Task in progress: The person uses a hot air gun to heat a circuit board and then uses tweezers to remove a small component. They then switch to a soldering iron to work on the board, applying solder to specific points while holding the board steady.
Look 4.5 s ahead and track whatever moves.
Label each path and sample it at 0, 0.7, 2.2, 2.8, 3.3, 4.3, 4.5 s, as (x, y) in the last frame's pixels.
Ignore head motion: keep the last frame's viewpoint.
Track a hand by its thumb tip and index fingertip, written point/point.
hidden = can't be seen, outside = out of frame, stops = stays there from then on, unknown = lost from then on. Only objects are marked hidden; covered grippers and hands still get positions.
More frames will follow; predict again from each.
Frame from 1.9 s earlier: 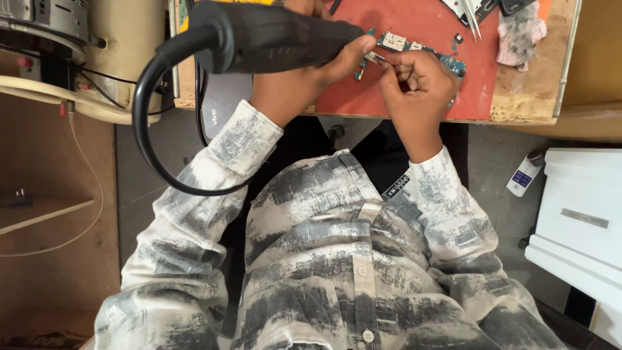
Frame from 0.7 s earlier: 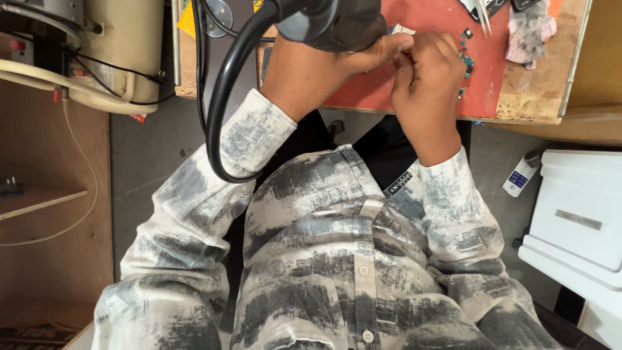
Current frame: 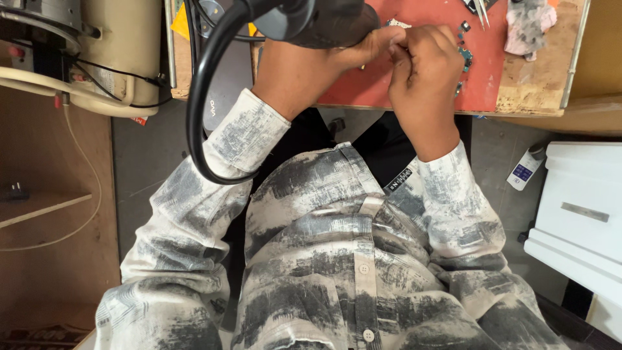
black hot air gun: (321, 17) (309, 17) (251, 33) (253, 36) (248, 30) (251, 29) (253, 30)
stained pink cloth: (529, 27) (529, 27) (529, 27) (529, 27) (423, 45) (420, 49) (454, 38)
steel scalpel blade: hidden (400, 35) (437, 25) stops
left hand: (380, 46)/(364, 41) (383, 42)/(369, 36) (320, 17)/(301, 24) (322, 21)/(303, 29) (315, 12)/(299, 21) (314, 15)/(295, 25) (319, 18)/(300, 26)
right hand: (403, 48)/(402, 45) (419, 41)/(415, 41) (545, 69)/(538, 35) (541, 60)/(556, 43) (410, 82)/(413, 79) (412, 66)/(416, 58) (454, 52)/(456, 56)

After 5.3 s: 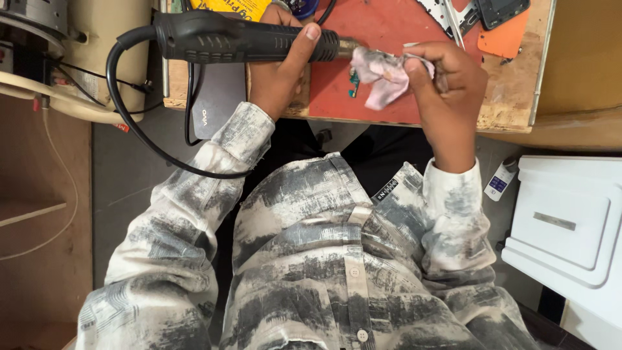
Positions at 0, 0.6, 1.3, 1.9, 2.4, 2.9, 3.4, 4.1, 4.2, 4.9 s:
stained pink cloth: (385, 76) (391, 69) (392, 67) (393, 68) (393, 67) (393, 66) (393, 66) (393, 66) (393, 67) (423, 54)
left hand: (313, 30)/(296, 41) (312, 25)/(297, 37) (314, 25)/(301, 36) (318, 27)/(303, 37) (320, 30)/(309, 43) (320, 28)/(314, 57) (320, 28)/(314, 58) (319, 30)/(316, 58) (319, 30)/(316, 58) (319, 30)/(311, 64)
right hand: (405, 67)/(405, 58) (420, 70)/(419, 59) (422, 70)/(423, 63) (420, 71)/(420, 62) (420, 72)/(420, 63) (421, 72)/(420, 63) (421, 72)/(419, 62) (421, 74)/(418, 62) (422, 74)/(417, 62) (451, 47)/(456, 40)

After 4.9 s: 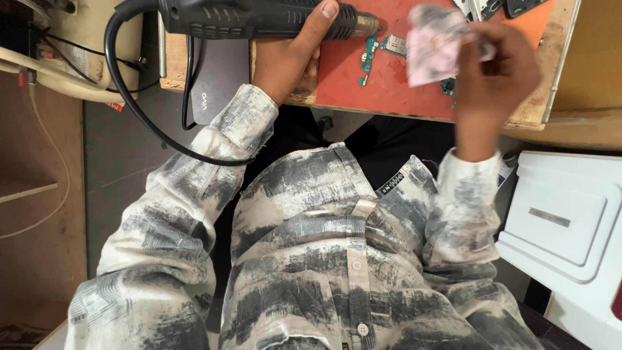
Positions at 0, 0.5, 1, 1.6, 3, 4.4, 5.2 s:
teal phone circuit board: (408, 48) (408, 48) (408, 48) (408, 48) (426, 44) (445, 30) (441, 32)
stained pink cloth: (437, 44) outside outside stops
left hand: (329, 13)/(319, 50) (326, 8)/(310, 12) (324, 7)/(310, 15) (325, 6)/(311, 17) (322, 5)/(310, 15) (322, 4)/(312, 17) (328, 8)/(312, 20)
right hand: (468, 38)/(473, 30) outside (536, 32)/(535, 23) (444, 110)/(465, 66) (450, 106)/(472, 64) (459, 92)/(498, 51) (463, 94)/(491, 54)

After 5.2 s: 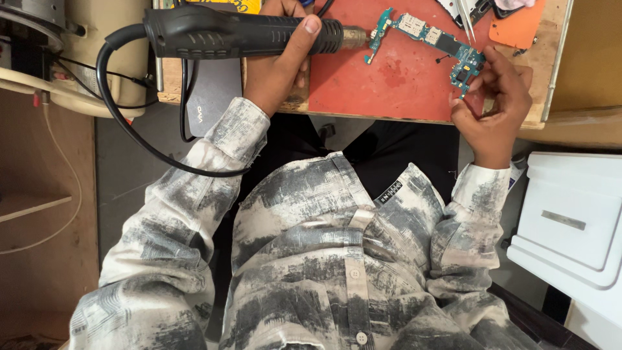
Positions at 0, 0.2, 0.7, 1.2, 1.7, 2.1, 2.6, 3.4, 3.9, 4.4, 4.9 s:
teal phone circuit board: (434, 36) (435, 37) (436, 37) (436, 37) (437, 35) (430, 36) (439, 41) (432, 74) stops
left hand: (314, 22)/(300, 34) (314, 22)/(300, 34) (311, 19)/(303, 33) (315, 22)/(312, 34) (313, 20)/(311, 54) (311, 17)/(309, 52) (308, 17)/(308, 50) (306, 17)/(308, 51) (311, 22)/(306, 63) stops
right hand: (460, 98)/(486, 56) (461, 97)/(486, 57) (461, 98)/(487, 54) (461, 97)/(488, 53) (460, 97)/(488, 54) (457, 100)/(483, 60) (475, 76)/(477, 89) (487, 79)/(483, 93) (484, 82)/(480, 102) (483, 79)/(482, 98) (481, 79)/(479, 96)

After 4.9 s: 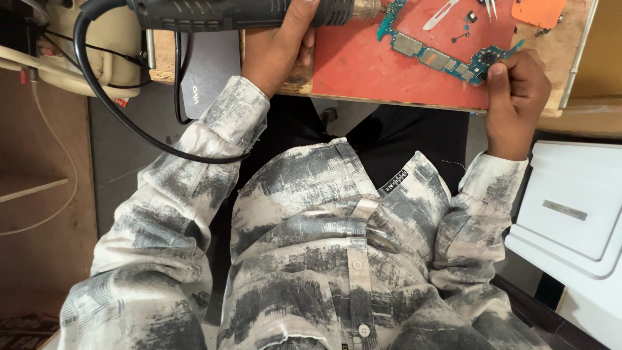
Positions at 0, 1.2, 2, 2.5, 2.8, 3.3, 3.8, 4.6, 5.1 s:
teal phone circuit board: (437, 59) (438, 59) (438, 60) (439, 58) (440, 57) (442, 58) (440, 58) (461, 41) (434, 33)
left hand: outside/(307, 46) outside/(308, 43) outside/(308, 43) outside/(307, 44) outside/(307, 46) (313, 0)/(310, 43) outside/(309, 44) outside/(307, 43) outside/(309, 33)
right hand: (494, 66)/(491, 85) (494, 66)/(495, 85) (495, 64)/(495, 85) (500, 62)/(496, 75) (501, 63)/(496, 74) (502, 59)/(498, 74) (500, 64)/(496, 78) (498, 62)/(517, 59) outside/(521, 13)

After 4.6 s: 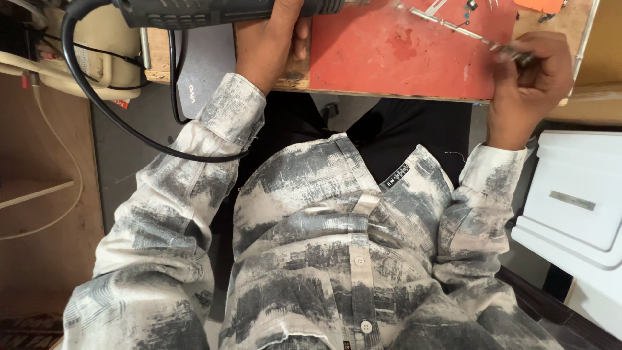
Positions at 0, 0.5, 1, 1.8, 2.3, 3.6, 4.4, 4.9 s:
teal phone circuit board: (459, 29) (431, 22) stops
metal tweezers: hidden hidden outside outside (534, 27) (447, 50) (436, 56) (432, 57)
right hand: (497, 50)/(517, 47) outside outside (547, 4)/(524, 35) (554, 17)/(528, 29) (438, 51)/(442, 48) (428, 55)/(429, 57) (426, 56)/(428, 57)

